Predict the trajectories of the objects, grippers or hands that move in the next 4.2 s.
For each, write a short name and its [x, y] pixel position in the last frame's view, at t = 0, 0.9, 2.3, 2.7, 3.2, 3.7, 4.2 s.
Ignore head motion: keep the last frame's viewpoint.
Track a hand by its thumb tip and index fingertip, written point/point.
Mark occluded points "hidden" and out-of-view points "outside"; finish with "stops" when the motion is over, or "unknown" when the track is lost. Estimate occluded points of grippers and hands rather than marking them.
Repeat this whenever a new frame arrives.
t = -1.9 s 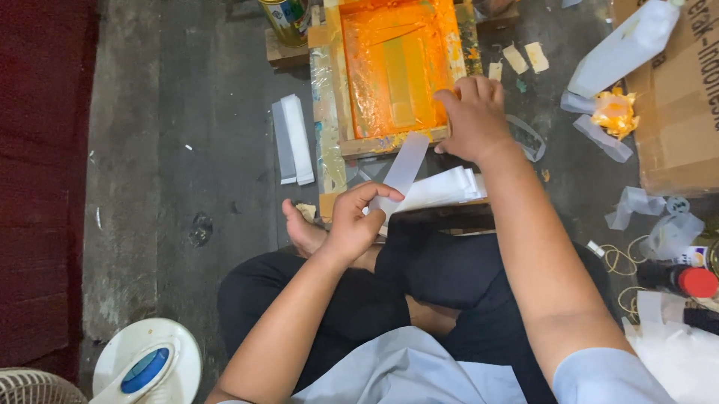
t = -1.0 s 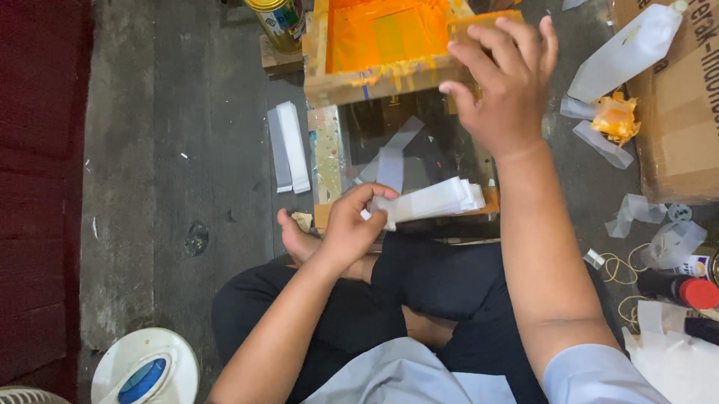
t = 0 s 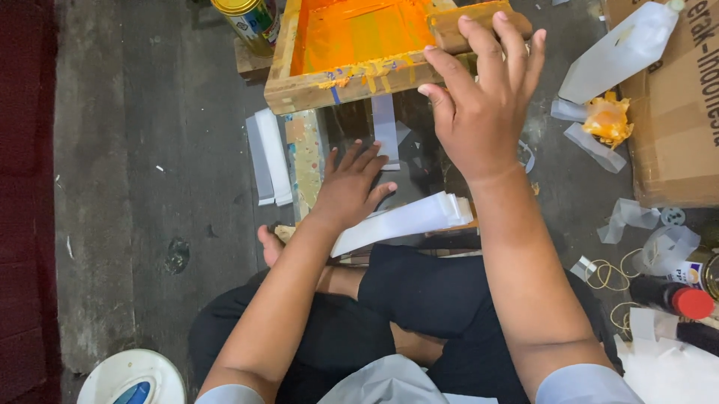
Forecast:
wooden screen-printing frame with orange ink: [362, 36] [367, 58] [374, 80] [369, 83] [373, 82] stops
wooden squeegee: [474, 27] [468, 72] [421, 77] [390, 85] [390, 125] [395, 100] [383, 105]
translucent plastic strip: [385, 130] [380, 152] hidden hidden hidden hidden hidden
left hand: [394, 188]/[384, 159] [324, 183]/[301, 154] [338, 190]/[320, 183] [339, 193]/[317, 193] stops
right hand: [423, 78]/[426, 52] [425, 129]/[445, 55] [426, 86]/[401, 64] [392, 98]/[372, 79] [393, 127]/[373, 122] [398, 111]/[380, 92] [382, 110]/[363, 101]

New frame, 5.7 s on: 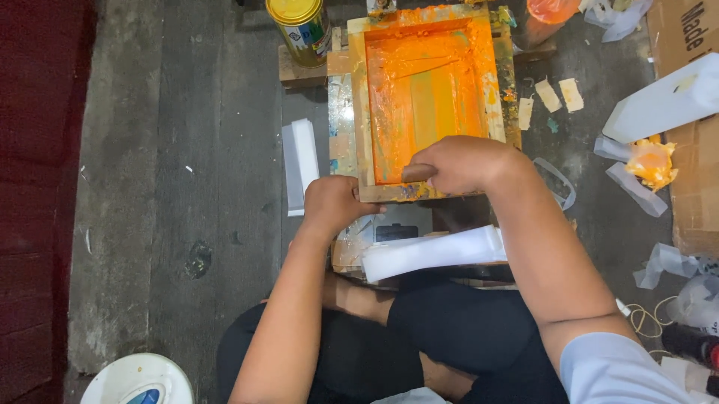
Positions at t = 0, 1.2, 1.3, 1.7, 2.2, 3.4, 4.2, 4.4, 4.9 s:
wooden squeegee: [431, 171] [433, 108] [432, 114] [434, 170] [435, 122] [431, 171] [438, 173] [478, 159] [530, 153]
right hand: [434, 182]/[416, 174] [441, 116]/[418, 95] [440, 118]/[415, 102] [439, 175]/[417, 166] [435, 131]/[415, 108] [429, 180]/[409, 171] [433, 181]/[416, 168] [480, 170]/[455, 146] [483, 182]/[494, 144]

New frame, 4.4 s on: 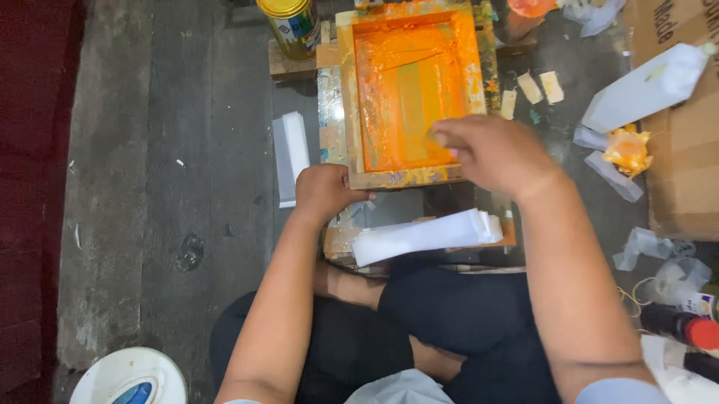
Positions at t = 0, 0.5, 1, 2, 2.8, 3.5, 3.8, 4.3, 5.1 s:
wooden screen-printing frame with orange ink: [412, 95] [418, 92] [423, 58] [414, 71] [415, 89] [419, 85] stops
wooden squeegee: [458, 140] [521, 141] [581, 83] [534, 107] [497, 139] [563, 139] stops
translucent plastic strip: hidden hidden [420, 153] [427, 181] [418, 138] [447, 146] [435, 145] [422, 146] [421, 145]
left hand: [371, 197]/[345, 197] [370, 189]/[340, 192] [390, 180]/[378, 145] [387, 202]/[406, 192] [362, 172]/[358, 165] [379, 183]/[372, 179] [367, 180]/[360, 177] [357, 173]/[349, 173] [352, 177]/[350, 173]
right hand: [462, 153]/[439, 132] [467, 165]/[476, 129] [486, 120]/[529, 70] [482, 160]/[478, 102] [458, 183]/[454, 138] [415, 161]/[416, 177] [468, 126]/[460, 151] [478, 124]/[469, 122] [492, 122]/[488, 111]

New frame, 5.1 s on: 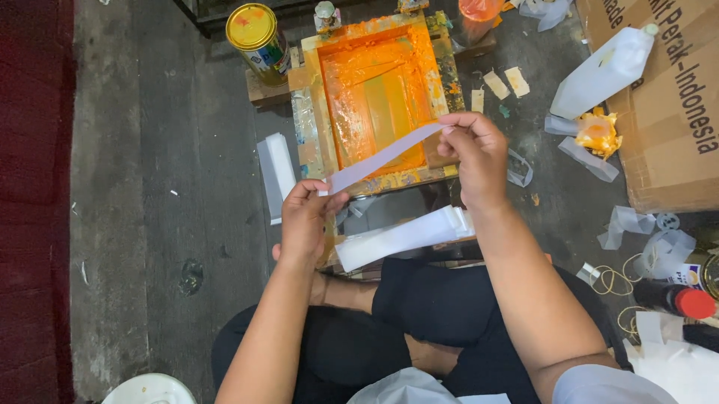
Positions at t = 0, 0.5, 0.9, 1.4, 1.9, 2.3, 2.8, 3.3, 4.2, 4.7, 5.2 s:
translucent plastic strip: [384, 156] [395, 153] [399, 152] [404, 163] [404, 155] [399, 154] [397, 155] [395, 156] [393, 154] [391, 155] [382, 158]
left hand: [328, 192]/[325, 188] [338, 192]/[335, 177] [339, 189]/[334, 173] [348, 196]/[342, 178] [344, 194]/[339, 177] [342, 191]/[336, 175] [341, 191]/[335, 176] [340, 191]/[334, 176] [334, 189]/[333, 186] [327, 191]/[328, 191] [329, 187]/[320, 175]
right hand: [447, 129]/[443, 120] [440, 130]/[449, 111] [402, 152]/[408, 137] [353, 191]/[359, 192] [397, 154]/[404, 147] [429, 131]/[439, 114] [448, 121]/[454, 109] [449, 122]/[454, 111] [449, 126]/[450, 115] [447, 126]/[446, 119] [430, 139]/[435, 129]

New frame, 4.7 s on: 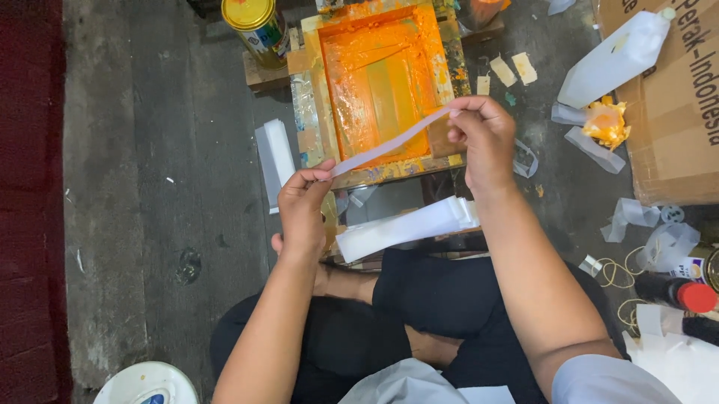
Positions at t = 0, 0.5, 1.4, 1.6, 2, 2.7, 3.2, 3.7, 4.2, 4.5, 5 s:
translucent plastic strip: [393, 143] [384, 146] [262, 146] [272, 144] [290, 151] hidden hidden hidden hidden hidden hidden
stack of translucent plastic strips: [275, 165] [275, 165] [275, 165] [275, 165] [275, 165] [283, 153] [293, 151] [296, 149] stops
left hand: [326, 179]/[327, 179] [329, 175]/[320, 162] [245, 197]/[259, 182] [277, 188]/[282, 184] [300, 190]/[302, 190] [314, 186]/[282, 158] [317, 177]/[290, 158] [319, 180]/[297, 164] [314, 174]/[308, 172] [319, 179]/[308, 172] [311, 173]/[308, 173]
right hand: [452, 113]/[451, 106] [434, 127]/[439, 115] [267, 103]/[259, 101] [269, 113]/[264, 110] [290, 135]/[282, 123] [283, 146]/[301, 104] [294, 139]/[298, 114] [294, 138]/[294, 115] [295, 139]/[296, 100] stops

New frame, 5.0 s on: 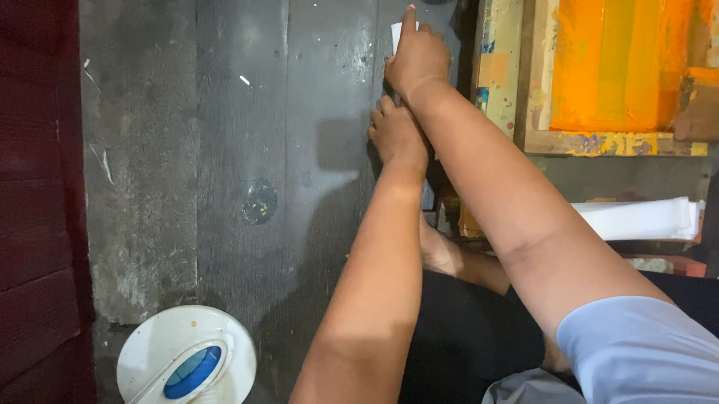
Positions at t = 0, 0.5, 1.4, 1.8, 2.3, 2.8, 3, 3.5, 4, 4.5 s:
stack of translucent plastic strips: [406, 81] [404, 81] [406, 78] [405, 79] [372, 112] stops
left hand: [415, 119]/[404, 115] [421, 123]/[402, 107] [428, 119]/[401, 101] [427, 121]/[400, 94] [429, 142]/[405, 91] [459, 240]/[452, 197] [472, 242]/[470, 204] [496, 258]/[484, 219] [483, 247]/[487, 219] [497, 247]/[489, 238]
right hand: [397, 56]/[415, 6] [396, 60]/[411, 15] [400, 63]/[405, 22] [392, 58]/[410, 8] [447, 117]/[465, 43] [633, 189]/[687, 135] [632, 204]/[658, 156] [588, 221]/[581, 191] [582, 215]/[575, 193] [587, 219]/[587, 199]

